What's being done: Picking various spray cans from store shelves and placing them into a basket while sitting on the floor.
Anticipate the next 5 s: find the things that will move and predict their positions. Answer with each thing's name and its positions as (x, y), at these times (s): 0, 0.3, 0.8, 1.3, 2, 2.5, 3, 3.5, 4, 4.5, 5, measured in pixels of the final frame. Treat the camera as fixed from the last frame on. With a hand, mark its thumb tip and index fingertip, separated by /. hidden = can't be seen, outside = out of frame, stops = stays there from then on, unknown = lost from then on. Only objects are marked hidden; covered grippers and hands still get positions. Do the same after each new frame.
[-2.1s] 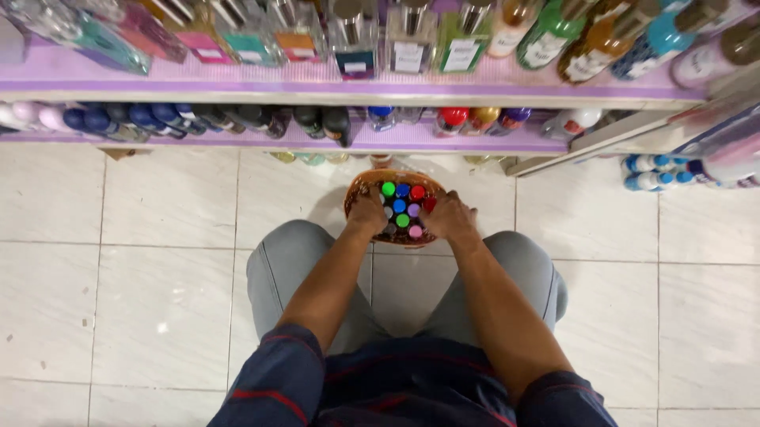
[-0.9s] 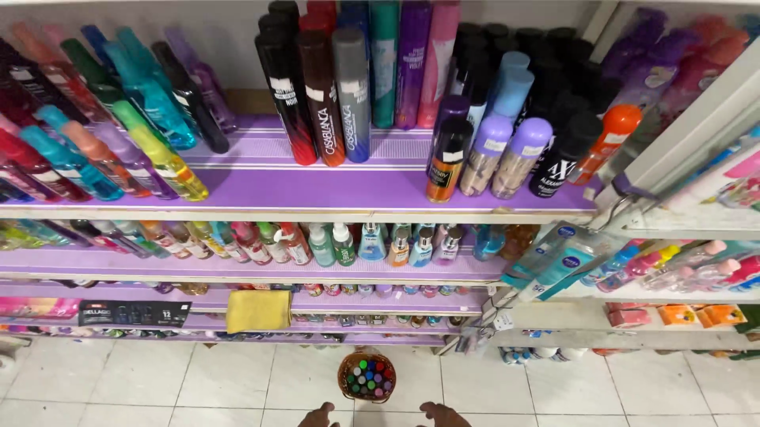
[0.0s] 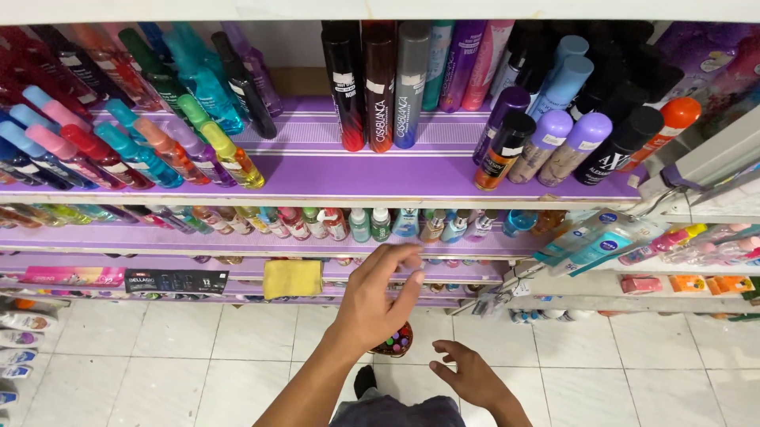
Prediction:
small orange spray can with black cap: (503, 151) (503, 151) (505, 148) (484, 186) (466, 283) (463, 291) (466, 293) (460, 299) (429, 308) (383, 315) (363, 323)
small dark purple spray can: (500, 119) (500, 119) (500, 119) (500, 119) (500, 119) (500, 119) (500, 119) (488, 122) (400, 202) (340, 307) (333, 335)
left hand: (419, 277)/(420, 249) (454, 214)/(448, 179) (509, 170)/(487, 143) (491, 208)/(478, 178) (453, 294)/(448, 267) (453, 185)/(448, 158) (500, 143)/(482, 100) (486, 145)/(471, 106) (409, 222)/(391, 185) (346, 322)/(338, 294) (333, 354)/(327, 331)
right hand: (433, 366)/(434, 348) (420, 356)/(424, 339) (446, 336)/(446, 320) (458, 310)/(454, 289) (464, 299)/(466, 263) (461, 303)/(461, 271) (463, 303)/(466, 273) (455, 311)/(456, 280) (428, 321)/(423, 289) (381, 328)/(378, 299) (358, 334)/(358, 314)

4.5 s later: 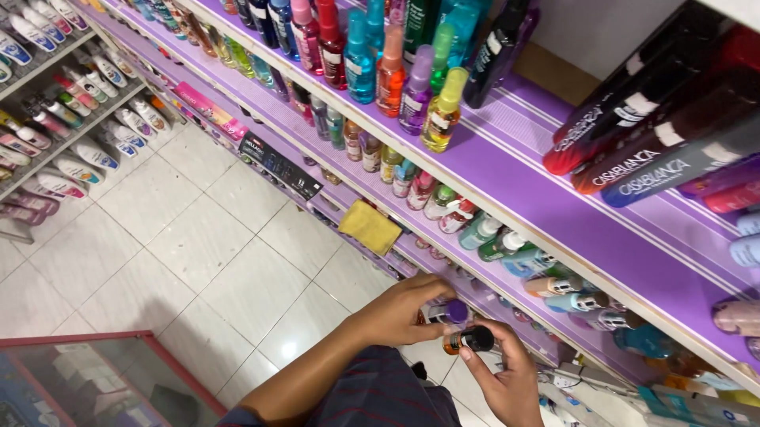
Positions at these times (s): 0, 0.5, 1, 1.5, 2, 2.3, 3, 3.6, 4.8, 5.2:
small orange spray can with black cap: (468, 340) (430, 323) (430, 340) (424, 337) (420, 309) (417, 306) (418, 304) (422, 304) stops
small dark purple spray can: (445, 312) (391, 309) (405, 333) (399, 326) (407, 302) hidden hidden hidden hidden hidden
left hand: (445, 331)/(451, 299) (384, 327)/(390, 304) (404, 346)/(408, 323) (400, 335)/(397, 323) (405, 308)/(406, 295) (406, 303)/(409, 292) (407, 303)/(411, 295) (412, 308)/(413, 305) (418, 307)/(416, 299) (413, 304)/(412, 298)
right hand: (463, 354)/(475, 325) (423, 332)/(433, 314) (423, 348)/(430, 333) (419, 341)/(426, 329) (415, 313)/(419, 302) (413, 310)/(419, 300) (415, 308)/(420, 299) (419, 308)/(422, 298) (421, 307)/(427, 299) (423, 307)/(429, 299)

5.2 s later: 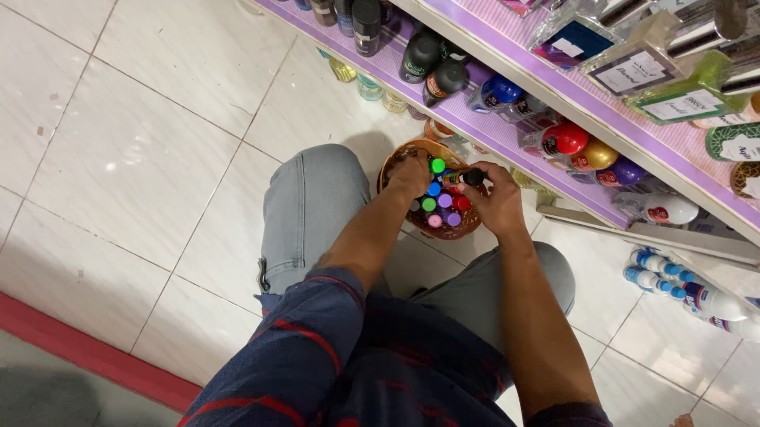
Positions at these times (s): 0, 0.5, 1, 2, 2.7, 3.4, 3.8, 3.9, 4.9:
left hand: (424, 172)/(420, 161) (425, 175)/(424, 157) (431, 185)/(430, 158) (430, 165)/(431, 130) (417, 161)/(417, 146) (417, 178)/(416, 174) (416, 172)/(413, 177) (419, 172)/(413, 175) (404, 176)/(400, 168)
right hand: (460, 185)/(472, 168) (464, 185)/(476, 167) (460, 181)/(476, 167) (456, 171)/(470, 168) (460, 178)/(471, 175) (460, 178)/(470, 175) (460, 183)/(470, 179) (460, 182)/(471, 179) (463, 188)/(468, 185)

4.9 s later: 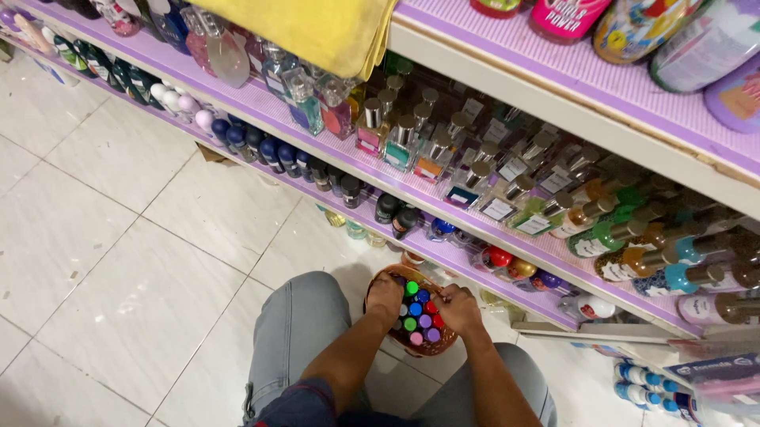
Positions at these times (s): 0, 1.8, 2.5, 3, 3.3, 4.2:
right hand: (435, 298)/(441, 297) outside unknown

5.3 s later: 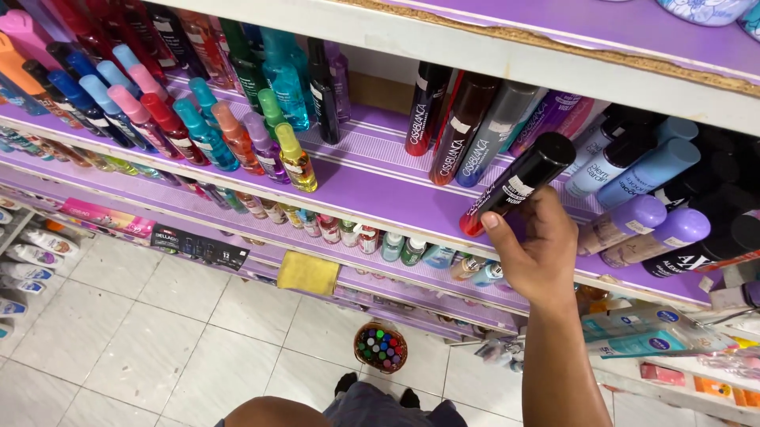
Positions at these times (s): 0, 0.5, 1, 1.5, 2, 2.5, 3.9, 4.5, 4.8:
tall black and red Casablanca spray can: (518, 184) (517, 187) (513, 184) (518, 182) (512, 197) (410, 334) (409, 328) (391, 320) (397, 312)
tall brown Casablanca spray can: (461, 128) (461, 128) (462, 126) (446, 141) (355, 268) (290, 358) (352, 325) (360, 323) (375, 326)
right hand: (489, 214)/(504, 196) (485, 218)/(503, 198) (482, 214)/(500, 194) (487, 210)/(504, 192) (491, 230)/(510, 204) (404, 347)/(414, 312) (410, 341)/(413, 330) (394, 330)/(398, 321) (401, 323)/(405, 315)

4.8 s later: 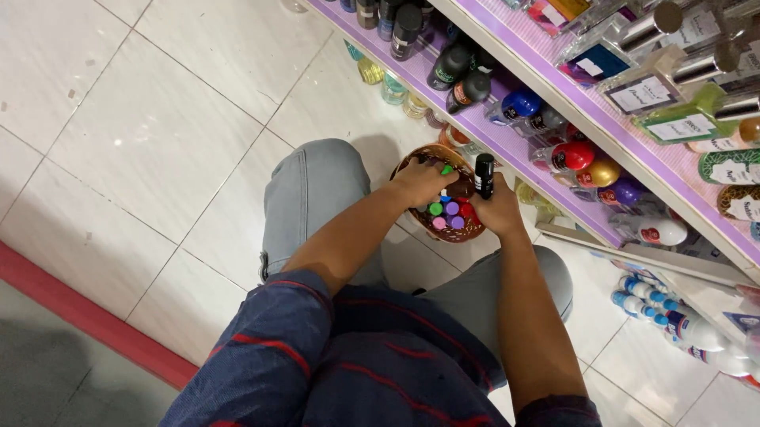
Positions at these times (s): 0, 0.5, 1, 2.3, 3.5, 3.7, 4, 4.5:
tall black and red Casablanca spray can: (484, 177) (476, 176) (465, 180) (455, 197) (461, 174) (466, 179) (469, 186) (472, 187)
tall brown Casablanca spray can: (458, 187) (442, 216) (448, 220) (487, 205) stops
left hand: (435, 196)/(454, 174) (425, 217)/(443, 206) (429, 210)/(442, 208) (430, 182)/(437, 175) (435, 198)/(446, 195) (437, 185)/(449, 182) (444, 180)/(456, 174) (441, 178)/(456, 168)
right hand: (472, 195)/(482, 185) (468, 198)/(478, 180) (461, 202)/(472, 184) (455, 216)/(458, 190) (470, 193)/(481, 184) (490, 182)/(501, 174) (485, 192)/(497, 187) (491, 198)/(495, 195)

